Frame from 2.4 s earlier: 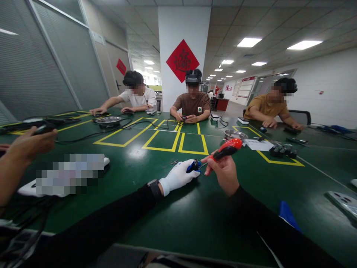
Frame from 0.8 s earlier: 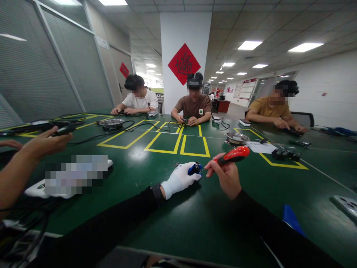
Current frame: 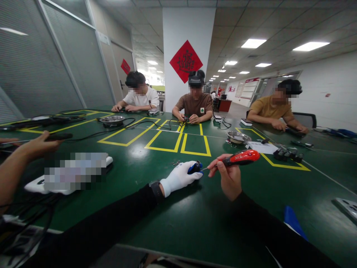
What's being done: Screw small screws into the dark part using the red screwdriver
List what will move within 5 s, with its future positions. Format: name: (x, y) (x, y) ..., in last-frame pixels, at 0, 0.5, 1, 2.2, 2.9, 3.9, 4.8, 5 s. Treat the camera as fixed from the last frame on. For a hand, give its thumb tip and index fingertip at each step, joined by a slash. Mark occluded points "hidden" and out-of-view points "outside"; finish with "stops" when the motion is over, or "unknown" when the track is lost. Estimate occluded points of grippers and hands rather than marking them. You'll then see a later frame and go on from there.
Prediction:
red and black screwdriver: (235, 159) (234, 160) (225, 149) (231, 157) (232, 157) (233, 160) (235, 160) (234, 157)
right hand: (219, 161)/(219, 160) (218, 162)/(218, 160) (215, 159)/(215, 151) (213, 162)/(217, 159) (215, 162)/(217, 156) (214, 161)/(216, 162) (216, 160)/(217, 162) (215, 159)/(218, 157)

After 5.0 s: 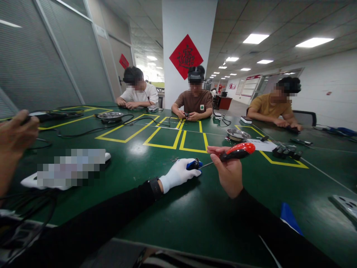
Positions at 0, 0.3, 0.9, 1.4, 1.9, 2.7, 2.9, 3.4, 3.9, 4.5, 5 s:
red and black screwdriver: (233, 153) (220, 156) (224, 150) (241, 150) (232, 160) (235, 156) (223, 156) (208, 159) (204, 159) (209, 157) (207, 159)
left hand: (201, 172)/(200, 172) (202, 172)/(199, 172) (201, 172)/(198, 172) (201, 172)/(200, 169) (198, 172)/(198, 157) (190, 159)/(192, 143) (169, 140)/(168, 129) (177, 152)/(175, 141) (179, 157)/(173, 139) (178, 154)/(174, 140) (178, 154)/(175, 142)
right hand: (214, 155)/(216, 153) (208, 163)/(207, 153) (209, 160)/(211, 153) (233, 149)/(227, 152) (236, 152)/(230, 160) (223, 153)/(225, 152) (222, 153)/(218, 154) (215, 155)/(213, 158) (211, 156)/(208, 160) (216, 154)/(214, 158) (214, 155)/(212, 160)

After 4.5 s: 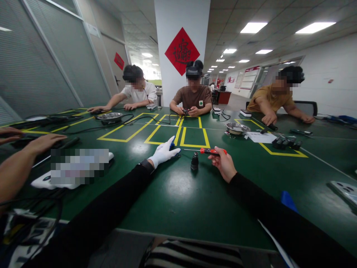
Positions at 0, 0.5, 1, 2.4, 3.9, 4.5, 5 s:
red and black screwdriver: (209, 151) (207, 153) (207, 153) (210, 150) (211, 148) (208, 148) (203, 158)
left hand: (179, 150)/(174, 137) (179, 150)/(175, 139) (180, 150)/(176, 142) (174, 142)/(177, 140) (180, 141)/(182, 142) (180, 142)/(179, 140) (183, 147)/(186, 144)
right hand: (216, 147)/(214, 152) (214, 149)/(212, 153) (213, 149)/(212, 154) (221, 146)/(219, 151) (223, 145)/(220, 151) (211, 156)/(209, 148) (206, 166)/(204, 161)

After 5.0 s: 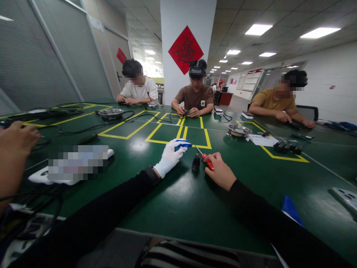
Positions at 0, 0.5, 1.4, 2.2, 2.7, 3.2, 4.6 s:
red and black screwdriver: (205, 159) (203, 167) (204, 170) stops
small metal screw: (192, 146) (196, 151) (202, 163) (203, 164) (204, 163) (201, 161) hidden
left hand: (185, 147)/(189, 144) (188, 147)/(194, 152) (199, 163)/(203, 166) (201, 163)/(204, 165) (200, 163)/(201, 163) (198, 166)/(197, 142) (198, 170)/(201, 157)

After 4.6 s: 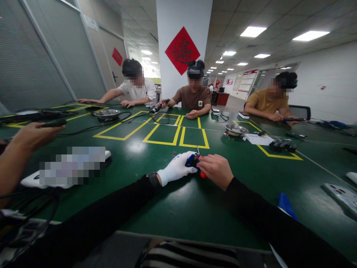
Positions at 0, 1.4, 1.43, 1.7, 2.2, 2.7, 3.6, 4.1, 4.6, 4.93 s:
red and black screwdriver: (202, 170) (210, 168) (210, 168) (212, 167) (232, 148) (242, 145) (235, 149) (233, 148) (231, 138) (233, 141)
left hand: (196, 170)/(199, 156) (198, 168)/(200, 150) (198, 167)/(200, 149) (185, 143)/(187, 135) (203, 167)/(202, 148) (201, 168)/(203, 154) (202, 166)/(202, 157) stops
right hand: (200, 165)/(199, 166) (212, 164)/(205, 163) (212, 164)/(206, 164) (212, 163)/(207, 162) (221, 148)/(220, 144) (227, 151)/(222, 150) (218, 153)/(215, 151) (219, 153)/(216, 146) (218, 147)/(217, 141) (214, 149)/(219, 145)

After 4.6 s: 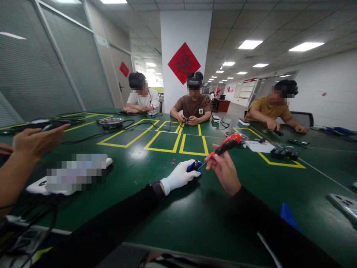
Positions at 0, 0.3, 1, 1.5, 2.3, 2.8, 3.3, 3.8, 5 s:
red and black screwdriver: (224, 147) (225, 150) (223, 148) (223, 149) (221, 152) (222, 153) (220, 148) (218, 150) (228, 155)
right hand: (215, 155)/(214, 149) (211, 157)/(216, 153) (214, 157)/(213, 149) (214, 157)/(213, 149) (210, 161)/(215, 156) (210, 161)/(216, 156) (212, 158)/(215, 149) (209, 161)/(212, 153) (215, 158)/(216, 153)

